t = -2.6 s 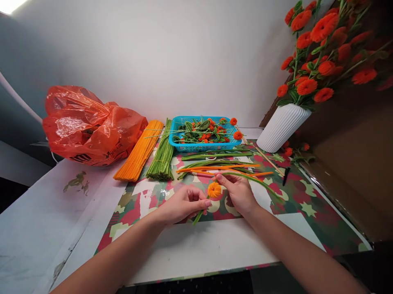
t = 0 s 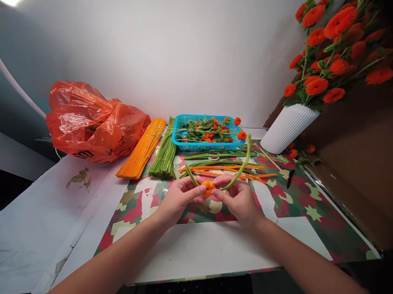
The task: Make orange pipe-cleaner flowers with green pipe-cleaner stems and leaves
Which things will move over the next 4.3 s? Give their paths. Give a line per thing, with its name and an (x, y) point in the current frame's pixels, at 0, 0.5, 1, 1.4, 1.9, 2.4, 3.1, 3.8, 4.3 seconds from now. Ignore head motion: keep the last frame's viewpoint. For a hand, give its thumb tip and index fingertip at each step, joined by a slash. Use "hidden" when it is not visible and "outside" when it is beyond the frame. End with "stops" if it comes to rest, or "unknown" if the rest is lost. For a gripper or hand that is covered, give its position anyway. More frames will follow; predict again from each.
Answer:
orange pipe-cleaner flower with green stem: (208, 189) (208, 189) (206, 189) (206, 189) (201, 190) (201, 192) (207, 192) (207, 190) (217, 193)
left hand: (207, 187)/(207, 183) (204, 182)/(205, 185) (204, 179)/(205, 190) (209, 186)/(212, 191) (206, 179)/(201, 194) unknown
right hand: (212, 191)/(213, 185) (216, 187)/(217, 186) (214, 193)/(212, 193) (213, 194)/(213, 183) (210, 191)/(204, 192) (204, 200)/(201, 189) (215, 200)/(209, 204) (211, 187)/(215, 189) (213, 193)/(215, 191)

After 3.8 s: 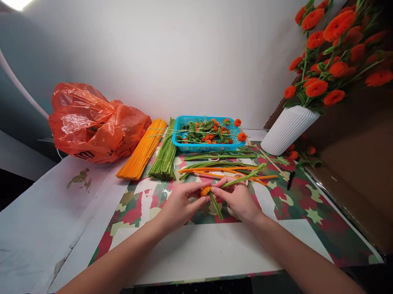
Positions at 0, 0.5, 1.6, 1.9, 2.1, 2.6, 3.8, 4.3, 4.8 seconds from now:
orange pipe-cleaner flower with green stem: (207, 191) (217, 194) (208, 201) (208, 199) (207, 197) (207, 195) (207, 199) (210, 211) (208, 207)
left hand: (210, 197)/(215, 186) (207, 206)/(226, 200) (207, 199)/(209, 183) (210, 200)/(206, 195) (209, 197)/(206, 193) (209, 200)/(210, 190) (211, 196)/(209, 194) (212, 203)/(210, 204) (214, 201)/(209, 203)
right hand: (211, 188)/(215, 191) (213, 195)/(214, 193) (211, 196)/(214, 195) (211, 195)/(216, 192) (211, 193)/(217, 192) (210, 190)/(219, 192) (210, 195)/(209, 194) (208, 199)/(207, 196) (208, 196)/(211, 195)

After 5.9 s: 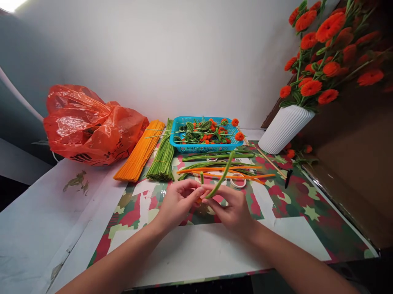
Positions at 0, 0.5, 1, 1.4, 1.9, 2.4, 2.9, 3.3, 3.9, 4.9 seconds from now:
orange pipe-cleaner flower with green stem: (202, 197) (200, 192) (203, 187) (204, 186) (205, 186) (207, 189) (204, 183) (201, 182) (200, 182) (204, 190)
left hand: (206, 188)/(204, 193) (203, 185)/(202, 188) (204, 187)/(207, 184) (203, 189)/(205, 187) (206, 188)/(203, 191) (204, 192)/(205, 200) (205, 185)/(202, 188) (204, 186)/(202, 189) (201, 184)/(200, 188) (204, 183)/(204, 185)
right hand: (206, 200)/(202, 192) (210, 195)/(200, 198) (213, 191)/(205, 190) (209, 189)/(210, 188) (214, 191)/(210, 197) (209, 191)/(219, 191) (209, 189)/(206, 182) (211, 190)/(201, 189) (212, 190)/(204, 189) (215, 176)/(212, 177)

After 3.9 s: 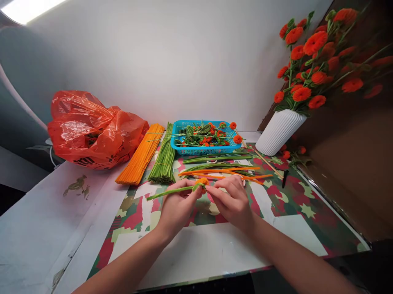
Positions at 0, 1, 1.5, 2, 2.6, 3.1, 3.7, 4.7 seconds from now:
orange pipe-cleaner flower with green stem: (202, 183) (206, 190) (211, 203) (209, 211) (210, 218) (211, 211) (206, 194) (205, 191)
left hand: (203, 185)/(202, 189) (206, 183)/(206, 186) (214, 206)/(220, 192) (210, 205)/(213, 202) (216, 206)/(216, 216) (215, 199)/(217, 207) (207, 190)/(208, 192) (207, 191)/(207, 187)
right hand: (214, 191)/(206, 190) (216, 177)/(213, 178) (209, 191)/(208, 191) (210, 203)/(205, 203) (209, 211)/(203, 204) (206, 192)/(209, 201) (208, 197)/(208, 196) (214, 193)/(202, 189)

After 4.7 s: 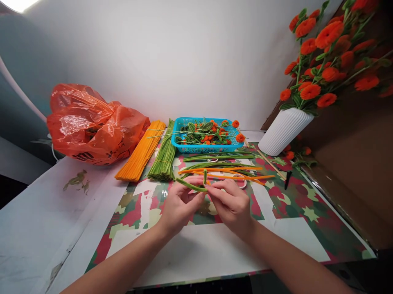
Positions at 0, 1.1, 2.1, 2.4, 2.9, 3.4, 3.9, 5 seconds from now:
orange pipe-cleaner flower with green stem: (205, 190) (207, 191) (208, 191) (204, 192) (207, 181) (206, 188) (210, 200) (204, 197)
left hand: (207, 190)/(207, 186) (205, 183)/(205, 185) (209, 188)/(211, 185) (205, 186)/(207, 186) (203, 187)/(210, 185) (206, 182)/(204, 171) (212, 202)/(212, 194) (212, 201)/(208, 195)
right hand: (214, 193)/(202, 189) (215, 188)/(213, 189) (209, 189)/(216, 189) (212, 192)/(204, 192) (209, 183)/(208, 190) (215, 175)/(214, 180) (212, 186)/(209, 187) (212, 187)/(211, 190)

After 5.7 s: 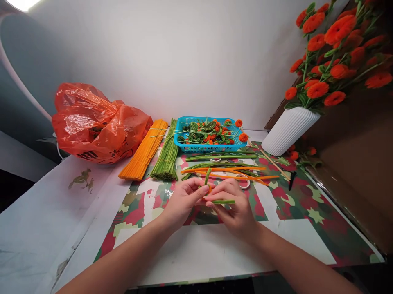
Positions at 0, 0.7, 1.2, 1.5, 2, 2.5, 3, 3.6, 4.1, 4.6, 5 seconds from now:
orange pipe-cleaner flower with green stem: (208, 193) (210, 192) (208, 191) (208, 188) (208, 188) (206, 185) (206, 183) (205, 189) (210, 204) (208, 194) (210, 195)
left hand: (211, 186)/(207, 190) (213, 190)/(215, 186) (211, 185)/(214, 181) (209, 187)/(210, 187) (207, 189)/(214, 188) (202, 177)/(206, 176) (205, 183)/(210, 181) (205, 179)/(208, 177) (216, 190)/(218, 198) (208, 187)/(208, 186) (212, 193)/(212, 194)
right hand: (210, 201)/(205, 203) (213, 197)/(210, 195) (214, 193)/(207, 192) (214, 193)/(207, 192) (210, 190)/(219, 192) (211, 192)/(210, 190) (210, 185)/(207, 189) (212, 190)/(213, 184) (214, 180)/(207, 179) (216, 188)/(216, 192) (216, 188)/(216, 193)

